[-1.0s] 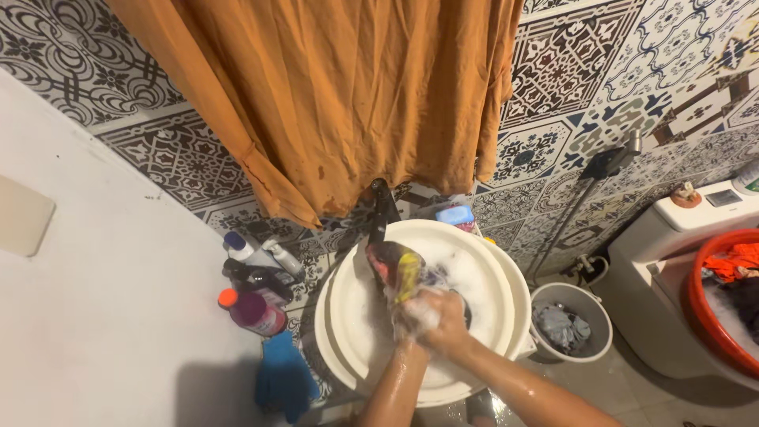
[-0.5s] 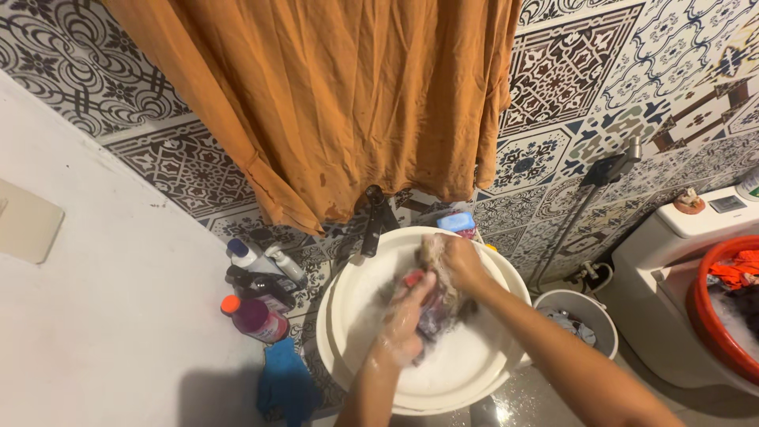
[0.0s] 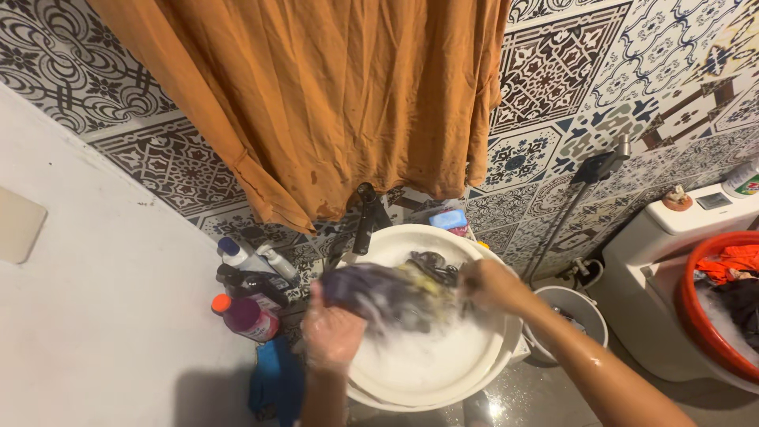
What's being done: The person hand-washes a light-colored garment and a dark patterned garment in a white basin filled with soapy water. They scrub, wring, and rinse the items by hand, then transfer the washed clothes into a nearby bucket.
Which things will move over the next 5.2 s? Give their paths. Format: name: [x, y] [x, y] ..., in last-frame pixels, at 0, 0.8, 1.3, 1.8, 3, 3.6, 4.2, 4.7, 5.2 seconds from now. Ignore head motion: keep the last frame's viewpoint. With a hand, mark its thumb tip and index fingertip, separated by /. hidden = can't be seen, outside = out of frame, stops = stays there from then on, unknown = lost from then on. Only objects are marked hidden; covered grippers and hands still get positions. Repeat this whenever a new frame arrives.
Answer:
dark patterned garment: [395, 297] [409, 286] [416, 276] [426, 278] [404, 248] [406, 286] [411, 278] [411, 266] [441, 269]
left hand: [332, 288]/[360, 277] [419, 274]/[422, 265] [449, 296]/[432, 275] [385, 251]/[391, 244] [381, 243]/[385, 218] [420, 266]/[427, 260] [408, 258]/[421, 261] [404, 261]/[397, 230] [435, 296]/[416, 258]
right hand: [460, 289]/[469, 290] [409, 262]/[415, 277] [413, 230]/[410, 247] [490, 257]/[484, 258] [435, 321]/[439, 299] [418, 257]/[418, 257] [421, 254]/[426, 262] [439, 311]/[441, 254] [455, 231]/[432, 228]

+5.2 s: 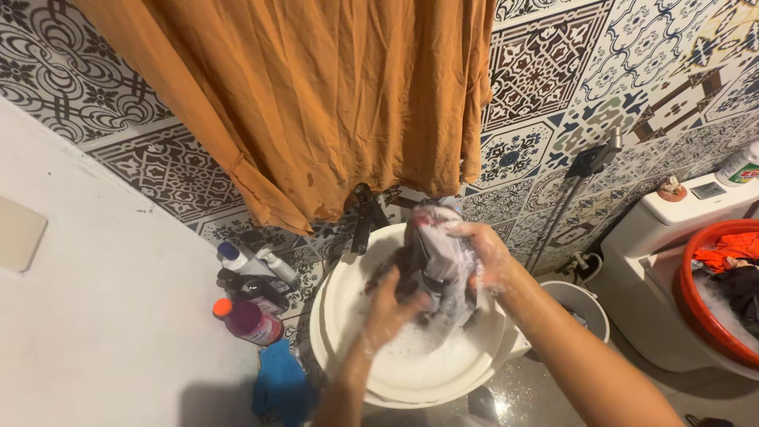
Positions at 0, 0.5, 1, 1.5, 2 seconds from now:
dark patterned garment: [434, 267] [420, 272] [395, 230] [423, 266] [433, 267]
left hand: [428, 294]/[408, 256] [352, 240]/[372, 233] [335, 198]/[357, 183] [419, 317]/[367, 278] [398, 270]/[385, 255]
right hand: [447, 228]/[424, 226] [463, 245]/[460, 245] [423, 277]/[424, 246] [424, 245]/[422, 226] [450, 252]/[441, 234]

